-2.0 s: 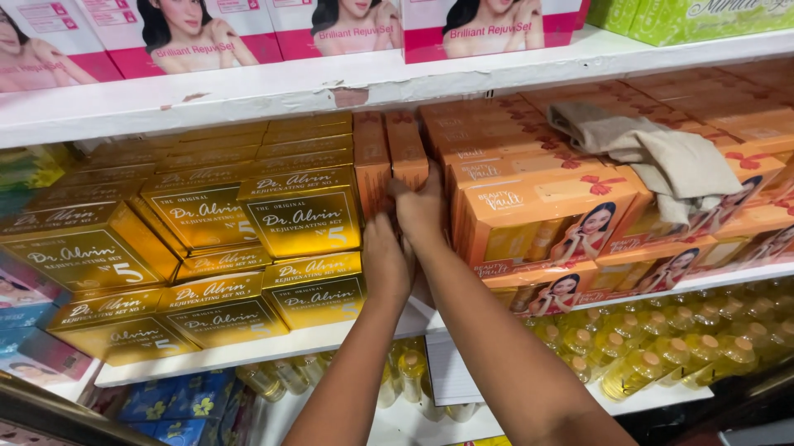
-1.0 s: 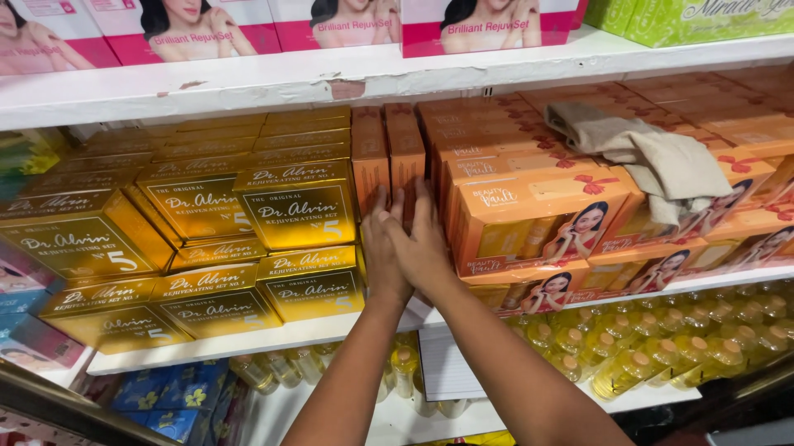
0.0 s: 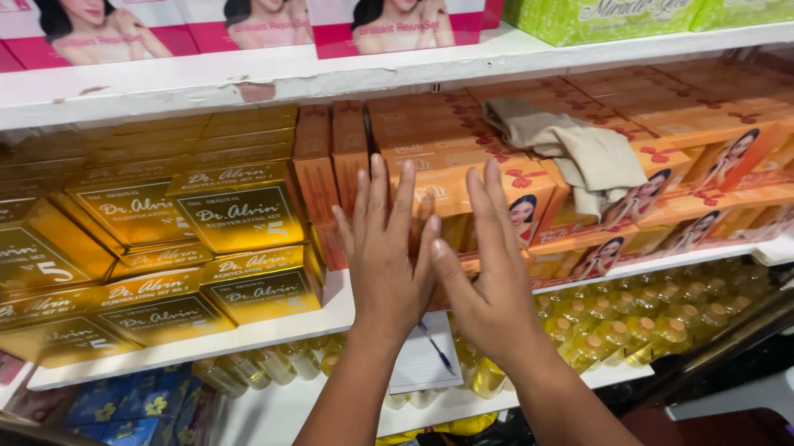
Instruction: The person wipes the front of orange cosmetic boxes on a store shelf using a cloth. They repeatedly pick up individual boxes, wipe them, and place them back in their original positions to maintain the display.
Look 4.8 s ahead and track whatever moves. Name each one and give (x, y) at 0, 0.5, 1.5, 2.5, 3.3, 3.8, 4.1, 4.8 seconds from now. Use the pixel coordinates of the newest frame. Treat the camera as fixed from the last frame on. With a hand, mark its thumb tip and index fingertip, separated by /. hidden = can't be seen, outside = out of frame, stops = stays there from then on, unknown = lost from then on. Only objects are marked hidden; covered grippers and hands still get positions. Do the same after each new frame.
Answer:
beige cloth: (577, 149) (577, 149) (557, 131) (416, 177) (353, 262) (351, 271) (352, 293) (347, 280)
left hand: (434, 221)/(407, 164) (542, 206)/(521, 148) (597, 143)/(559, 111) (411, 186)/(374, 130) (332, 275)/(325, 256) (355, 290)/(343, 262) (353, 278)/(337, 248) (368, 278)/(367, 247)
right hand: (437, 245)/(475, 170) (574, 215)/(613, 149) (598, 146)/(594, 91) (497, 205)/(519, 161) (352, 304)/(350, 276) (348, 326)/(348, 282) (371, 321)/(358, 286) (475, 270)/(476, 243)

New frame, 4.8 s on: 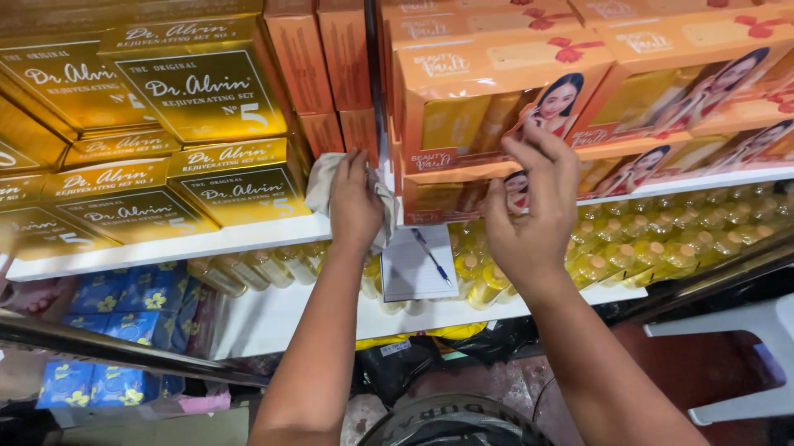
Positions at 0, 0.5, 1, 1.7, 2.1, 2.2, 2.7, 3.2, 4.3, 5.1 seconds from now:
beige cloth: (341, 192) (341, 210) stops
orange Beauty Vault box: (499, 99) (493, 105) (499, 103) (555, 55) outside outside outside outside outside outside
left hand: (364, 188)/(363, 153) (425, 156)/(398, 125) (442, 149)/(408, 122) (486, 107)/(466, 95) (614, 61)/(563, 39) (636, 63)/(579, 37) (646, 46)/(583, 7) (666, 49)/outside outside outside
right hand: (499, 181)/(508, 145) (549, 170)/(594, 112) (553, 170)/(615, 113) (650, 140)/(777, 40) (755, 84)/outside (760, 78)/outside (729, 48)/outside (764, 48)/outside outside outside

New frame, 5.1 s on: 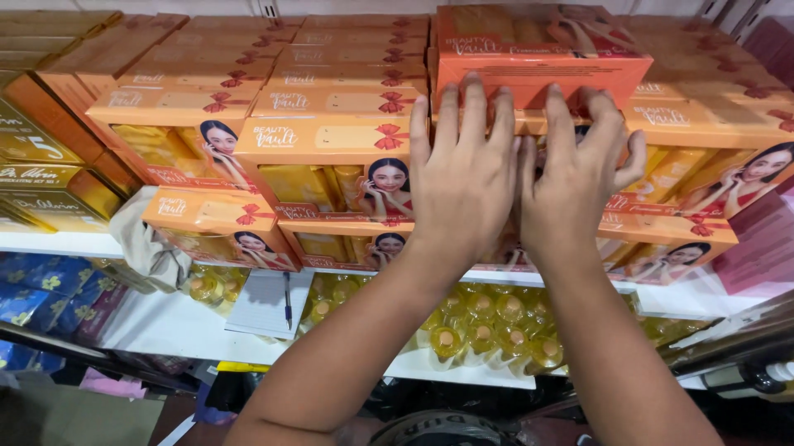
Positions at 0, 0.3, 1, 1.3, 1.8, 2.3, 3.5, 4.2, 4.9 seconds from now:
orange Beauty Vault box: (536, 59) (533, 41) (533, 52) stops
orange Beauty Vault box: (335, 167) (335, 167) (335, 167) (340, 162) (373, 163) (381, 157) (548, 47) (559, 32) (552, 12)
left hand: (517, 139)/(497, 89) (520, 116)/(495, 66) (384, 146)/(356, 87) (241, 174)/(171, 120) (270, 204)/(230, 163) (265, 198)/(230, 157) (459, 108)/(417, 59) (498, 106)/(482, 46) (517, 97)/(500, 59)
right hand: (527, 144)/(552, 98) (529, 119)/(551, 82) (437, 166)/(455, 106) (340, 194)/(351, 131) (347, 203)/(403, 156) (367, 208)/(411, 172) (611, 82)/(659, 45) (563, 107)/(595, 51) (532, 92)/(580, 10)

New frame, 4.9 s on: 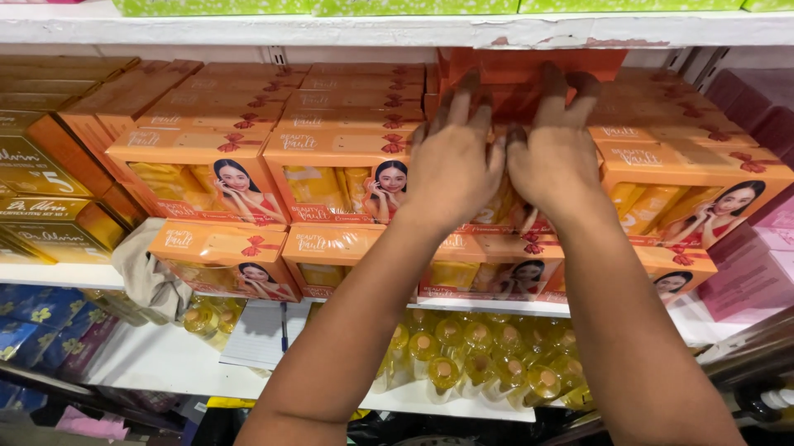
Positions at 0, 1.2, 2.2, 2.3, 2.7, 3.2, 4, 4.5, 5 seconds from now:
orange Beauty Vault box: (531, 66) (508, 64) stops
orange Beauty Vault box: (201, 173) (201, 173) (201, 173) (200, 171) (223, 171) (174, 157) (274, 160) (367, 153) (502, 140)
left hand: (501, 140)/(485, 106) (260, 262)/(251, 234) (171, 229)/(85, 190) (172, 224)/(92, 185) (176, 216)/(122, 178) (118, 207)/(71, 176) (172, 221)/(121, 159) (281, 229)/(216, 161) (403, 191)/(365, 141)
right hand: (515, 135)/(554, 65) (308, 268)/(301, 228) (217, 247)/(225, 196) (225, 244)/(237, 193) (237, 237)/(259, 193) (180, 241)/(183, 189) (258, 232)/(299, 186) (372, 226)/(416, 186) (532, 183)/(581, 151)

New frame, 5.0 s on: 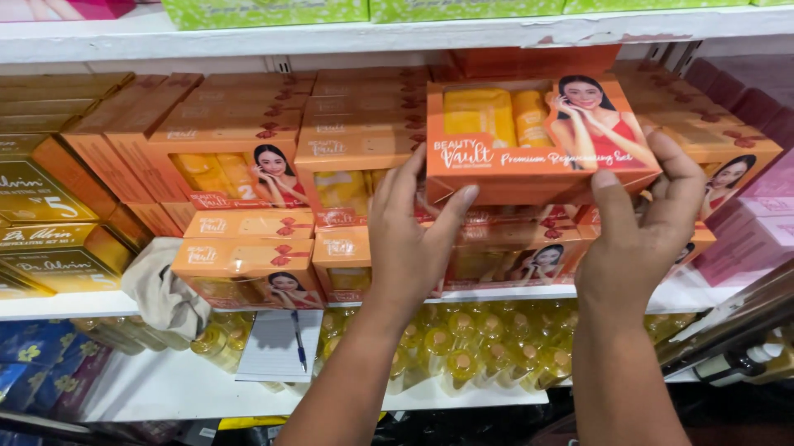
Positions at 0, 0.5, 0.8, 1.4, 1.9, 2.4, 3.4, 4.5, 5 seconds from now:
orange Beauty Vault box: (540, 139) (544, 117) (533, 113) (551, 134) stops
orange Beauty Vault box: (248, 274) (248, 274) (248, 274) (248, 274) (248, 274) (235, 286) (209, 259) (574, 158) (599, 118)
left hand: (472, 194)/(425, 148) (517, 145)/(468, 130) (511, 138)/(460, 121) (442, 188)/(397, 134) (266, 253)/(212, 206) (203, 288)/(134, 256) (118, 266)/(84, 227) (497, 236)/(449, 139) (539, 148)/(472, 107)
right hand: (601, 177)/(650, 142) (583, 146)/(644, 108) (575, 145)/(635, 100) (467, 212)/(511, 152) (292, 281)/(312, 222) (249, 317)/(275, 273) (246, 293)/(268, 248) (663, 206)/(707, 145) (675, 154)/(719, 115)

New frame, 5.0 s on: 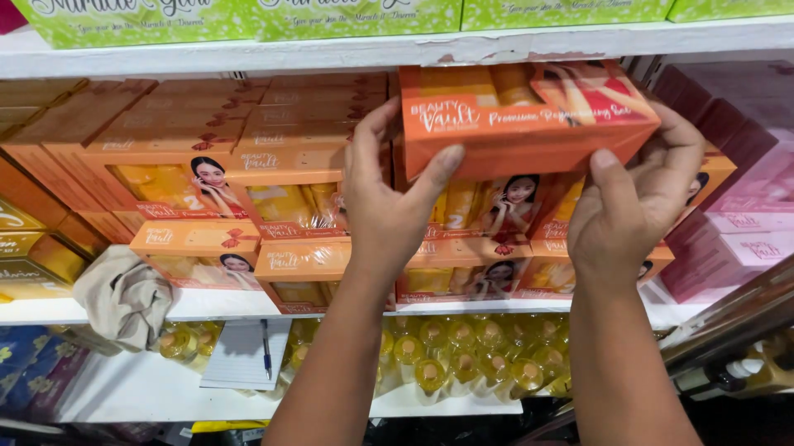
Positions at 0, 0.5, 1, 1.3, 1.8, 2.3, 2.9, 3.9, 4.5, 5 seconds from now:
orange Beauty Vault box: (524, 118) (538, 94) (533, 89) (538, 98) stops
orange Beauty Vault box: (201, 254) (201, 254) (201, 254) (201, 254) (201, 254) (205, 260) (216, 270) (209, 281) (294, 229) (366, 205)
left hand: (454, 151)/(392, 106) (497, 193)/(455, 142) (494, 189)/(482, 127) (456, 215)/(422, 152) (260, 260)/(203, 214) (168, 280)/(144, 241) (139, 307)/(110, 261) (48, 281)/(87, 256) (118, 281)/(137, 232) (269, 316)/(222, 209)
right hand: (603, 158)/(648, 116) (557, 179)/(615, 139) (512, 182)/(537, 119) (476, 206)/(508, 139) (318, 284)/(320, 228) (192, 317)/(182, 263) (179, 312)/(174, 262) (98, 303)/(123, 246) (259, 331)/(311, 262) (366, 309)/(427, 238)

